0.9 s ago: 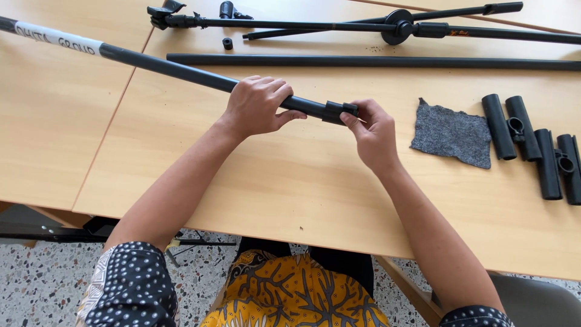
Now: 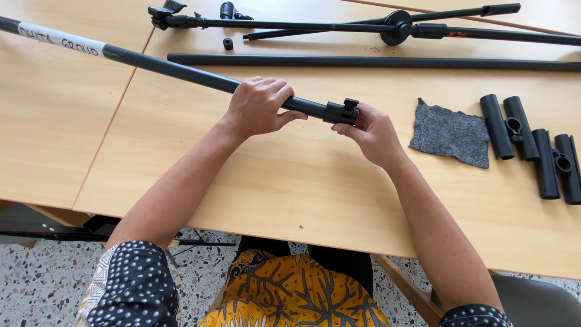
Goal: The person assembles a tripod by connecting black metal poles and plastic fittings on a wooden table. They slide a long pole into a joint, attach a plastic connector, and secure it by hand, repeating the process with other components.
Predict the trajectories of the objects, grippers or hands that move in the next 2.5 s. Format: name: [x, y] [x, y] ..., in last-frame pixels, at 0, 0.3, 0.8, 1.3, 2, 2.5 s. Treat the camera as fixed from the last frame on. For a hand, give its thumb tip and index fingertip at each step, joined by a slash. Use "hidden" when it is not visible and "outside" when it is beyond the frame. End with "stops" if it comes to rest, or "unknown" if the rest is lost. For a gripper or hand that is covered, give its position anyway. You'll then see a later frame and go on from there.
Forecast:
black plastic collar fitting with knob: [341, 112] [342, 110] [353, 113] [356, 115] [351, 116] [352, 118]
right hand: [334, 128]/[340, 115] [330, 124]/[342, 115] [326, 122]/[338, 105] [326, 125]/[339, 102] [320, 123]/[335, 105] [320, 128]/[332, 109]

